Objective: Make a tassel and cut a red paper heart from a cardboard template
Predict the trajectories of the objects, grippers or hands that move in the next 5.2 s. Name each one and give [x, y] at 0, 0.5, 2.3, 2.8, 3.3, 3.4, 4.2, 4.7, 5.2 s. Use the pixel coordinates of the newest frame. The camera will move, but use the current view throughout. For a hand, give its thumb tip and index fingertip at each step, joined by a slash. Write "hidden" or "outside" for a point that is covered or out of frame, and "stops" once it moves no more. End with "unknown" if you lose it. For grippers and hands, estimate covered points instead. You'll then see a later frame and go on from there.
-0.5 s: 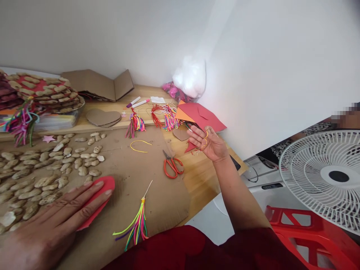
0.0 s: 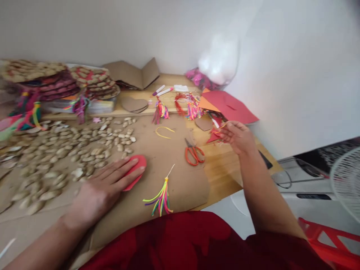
red paper heart: [134, 172] [134, 172] [134, 172] [134, 172] [136, 173] [136, 170] [170, 134] [175, 132] [173, 135]
multicolored tassel with yellow top: [163, 197] [163, 197] [179, 195] [180, 186] stops
left hand: [122, 182]/[142, 170] [132, 180]/[147, 170] unknown
right hand: [225, 123]/[226, 124] [182, 166]/[178, 161] [174, 186]/[173, 183] [168, 166]/[165, 162] [149, 178]/[144, 155] [148, 178]/[145, 155] [180, 130]/[179, 127] [185, 129]/[184, 123] [182, 129]/[182, 128]

